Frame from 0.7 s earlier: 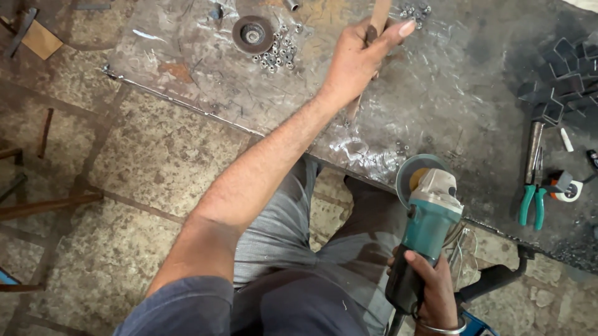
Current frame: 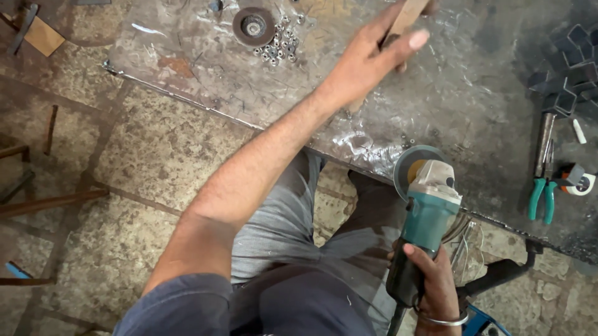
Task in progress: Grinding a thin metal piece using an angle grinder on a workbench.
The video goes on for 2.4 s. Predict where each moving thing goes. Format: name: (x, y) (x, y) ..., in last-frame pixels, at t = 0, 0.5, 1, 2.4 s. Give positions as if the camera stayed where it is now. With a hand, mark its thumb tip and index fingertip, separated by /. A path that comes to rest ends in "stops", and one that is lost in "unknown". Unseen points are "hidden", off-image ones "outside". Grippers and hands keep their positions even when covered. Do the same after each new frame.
teal angle grinder: (425, 222) (405, 191) (386, 163) (394, 172)
thin rusty metal strip: (386, 45) (338, 52) (325, 57) (323, 62)
left hand: (422, 40)/(427, 4) (344, 21)/(353, 26) (317, 25)/(328, 40) (313, 40)/(328, 57)
right hand: (409, 245)/(403, 240) (388, 218)/(397, 205) (369, 188)/(375, 180) (376, 196)/(381, 187)

